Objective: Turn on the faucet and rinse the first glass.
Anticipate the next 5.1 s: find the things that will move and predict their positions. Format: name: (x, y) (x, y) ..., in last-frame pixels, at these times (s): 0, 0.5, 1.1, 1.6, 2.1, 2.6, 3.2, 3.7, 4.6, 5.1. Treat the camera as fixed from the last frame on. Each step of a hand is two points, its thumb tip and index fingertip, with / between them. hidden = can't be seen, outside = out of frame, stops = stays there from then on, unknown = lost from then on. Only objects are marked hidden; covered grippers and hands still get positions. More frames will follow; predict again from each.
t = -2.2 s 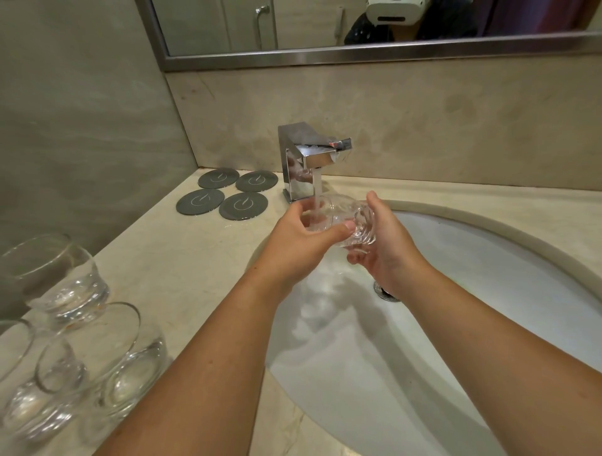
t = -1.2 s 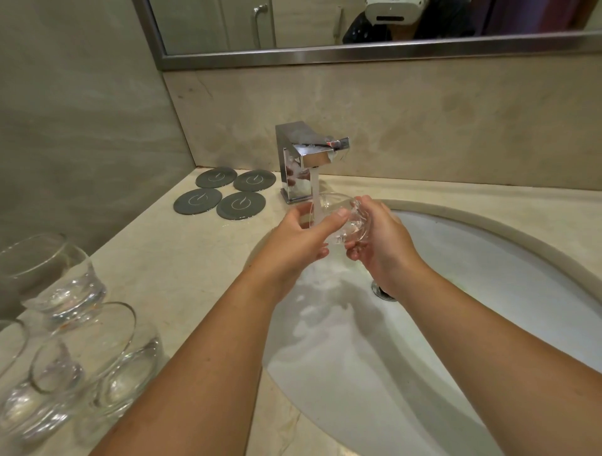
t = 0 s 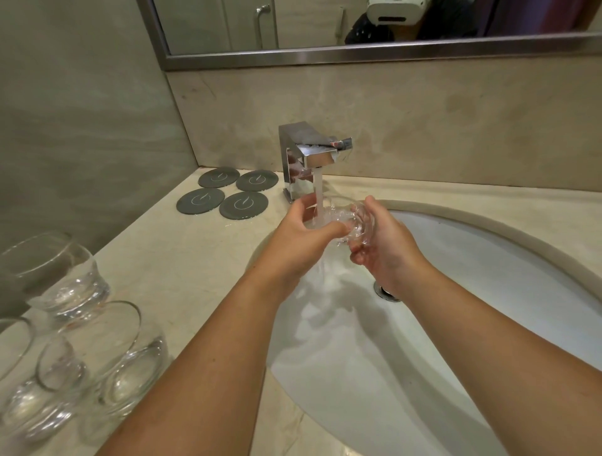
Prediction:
left hand: (353, 228)/(328, 198) (352, 221)/(324, 201) (357, 223)/(327, 201) (354, 210)/(326, 212) (361, 225)/(328, 199) (353, 225)/(325, 199) (347, 210)/(319, 201) (345, 199)/(319, 205) (358, 228)/(329, 200) (348, 212)/(322, 205)
right hand: (362, 197)/(347, 211) (358, 195)/(337, 208) (365, 193)/(339, 214) (358, 200)/(354, 196) (361, 195)/(350, 204) (361, 193)/(338, 210) (350, 195)/(335, 208) (349, 197)/(348, 196) (358, 202)/(339, 217) (354, 204)/(343, 202)

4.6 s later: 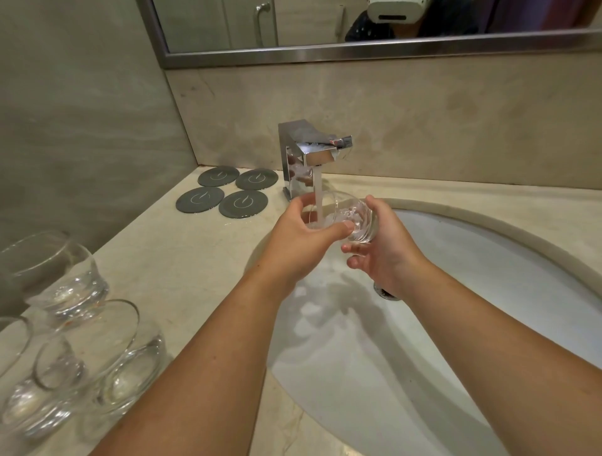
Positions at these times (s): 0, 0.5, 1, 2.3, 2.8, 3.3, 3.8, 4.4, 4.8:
left hand: (358, 227)/(329, 198) (348, 210)/(322, 204) (356, 209)/(324, 205) (348, 210)/(319, 202) (353, 229)/(325, 195) (358, 218)/(323, 197) (342, 203)/(320, 207) (332, 200)/(322, 211) (336, 201)/(332, 214)
right hand: (358, 200)/(339, 216) (354, 203)/(343, 200) (357, 200)/(345, 206) (355, 206)/(348, 206) (357, 199)/(343, 212) (356, 194)/(343, 204) (354, 197)/(354, 192) (346, 195)/(359, 180) (343, 196)/(365, 175)

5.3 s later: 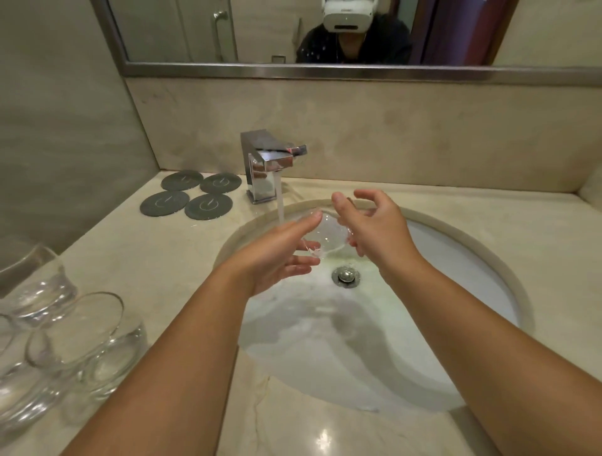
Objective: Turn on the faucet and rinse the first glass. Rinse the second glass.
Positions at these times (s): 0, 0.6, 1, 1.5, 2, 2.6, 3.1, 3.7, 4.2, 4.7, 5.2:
clear glass tumbler: (328, 233) (384, 277) (394, 301) (401, 303) (409, 291) stops
clear glass tumbler: (90, 345) (90, 345) (90, 345) (90, 345) (90, 345) (116, 336) (242, 244) (282, 210) (286, 218) (281, 217) (279, 216)
left hand: (323, 215)/(321, 231) (405, 284)/(389, 247) (418, 311)/(404, 273) (415, 303)/(393, 255) (274, 331)/(260, 260) (71, 362)/(51, 286) (209, 294)/(190, 235) (289, 230)/(267, 213) (285, 222)/(270, 207) (284, 219)/(265, 193) (283, 217)/(263, 191)
right hand: (336, 189)/(353, 190) (417, 217)/(405, 222) (422, 221)/(406, 229) (411, 222)/(398, 227) (266, 265)/(256, 246) (78, 382)/(104, 301) (214, 247)/(253, 222) (282, 195)/(278, 208) (293, 198)/(287, 223) (288, 241)/(281, 204) (264, 235)/(273, 215)

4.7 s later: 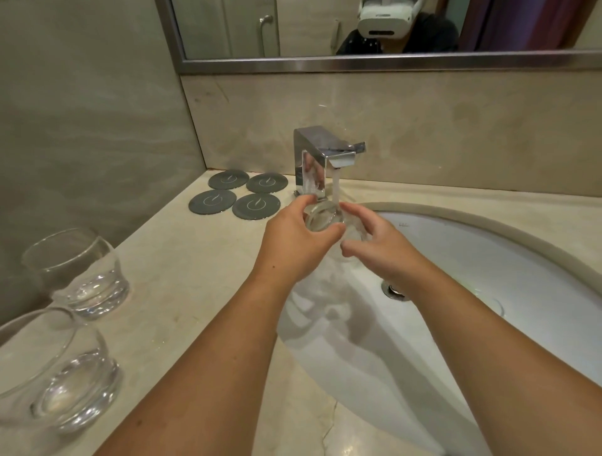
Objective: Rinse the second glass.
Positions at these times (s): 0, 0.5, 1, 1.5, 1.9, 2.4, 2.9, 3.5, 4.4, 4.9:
clear glass tumbler: (334, 220) (332, 218) (330, 215) (340, 218) (335, 219) (330, 213) (331, 213) (332, 214) (330, 212) (325, 210)
left hand: (340, 221)/(318, 193) (338, 219)/(316, 191) (339, 207)/(313, 191) (333, 204)/(319, 200) (319, 191)/(327, 214) (326, 200)/(317, 193) (323, 206)/(319, 207) (329, 213)/(321, 197) (326, 211)/(318, 194) (333, 210)/(320, 189)
right hand: (342, 246)/(335, 206) (317, 239)/(326, 217) (317, 235)/(335, 202) (347, 208)/(339, 215) (338, 211)/(330, 205) (340, 195)/(343, 197) (339, 205)/(346, 193) (346, 206)/(332, 203) (339, 199)/(340, 201) (341, 197)/(339, 201)

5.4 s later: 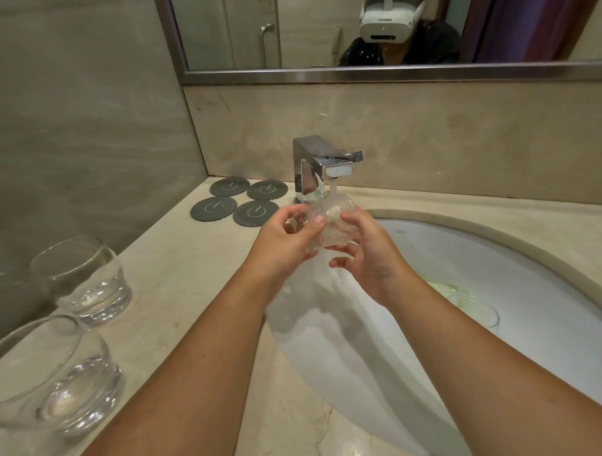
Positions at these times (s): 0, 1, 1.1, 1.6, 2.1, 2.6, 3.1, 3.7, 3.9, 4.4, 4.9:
clear glass tumbler: (327, 221) (329, 222) (329, 222) (330, 220) (331, 215) (330, 221) (326, 222) (328, 217) (326, 216) (334, 235) (333, 241)
right hand: (338, 213)/(335, 206) (340, 207)/(341, 207) (342, 210)/(342, 205) (345, 206)/(334, 211) (348, 210)/(334, 211) (341, 216)/(343, 201) (339, 204)/(332, 211) (336, 207)/(333, 210) (335, 204)/(313, 225) (338, 205)/(330, 235) (329, 215)/(319, 226)

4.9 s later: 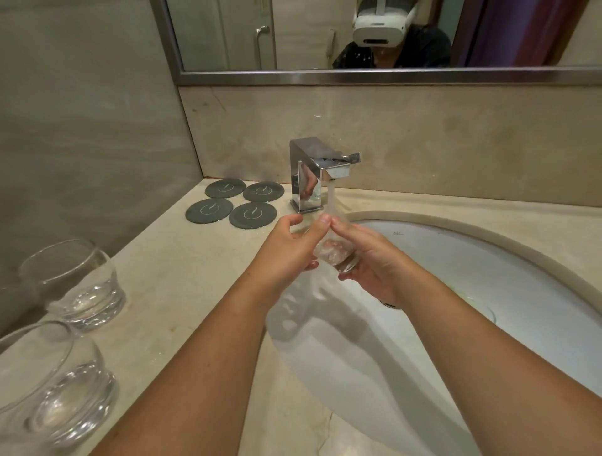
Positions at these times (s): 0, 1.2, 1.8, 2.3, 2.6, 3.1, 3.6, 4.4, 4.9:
clear glass tumbler: (331, 243) (349, 232) (351, 228) (351, 223) (351, 224) (352, 224) (347, 223) (353, 218) (359, 218)
left hand: (329, 212)/(304, 213) (364, 225)/(326, 214) (360, 244)/(334, 202) (372, 219)/(328, 198) (365, 235)/(333, 206) (376, 241)/(331, 197) (364, 229)/(325, 199) (360, 225)/(327, 194) (372, 230)/(329, 195)
right hand: (327, 217)/(317, 228) (369, 204)/(353, 227) (370, 204)/(348, 223) (368, 201)/(357, 212) (374, 196)/(346, 216) (367, 206)/(354, 213) (373, 197)/(344, 218) (375, 193)/(357, 207) (381, 194)/(367, 206)

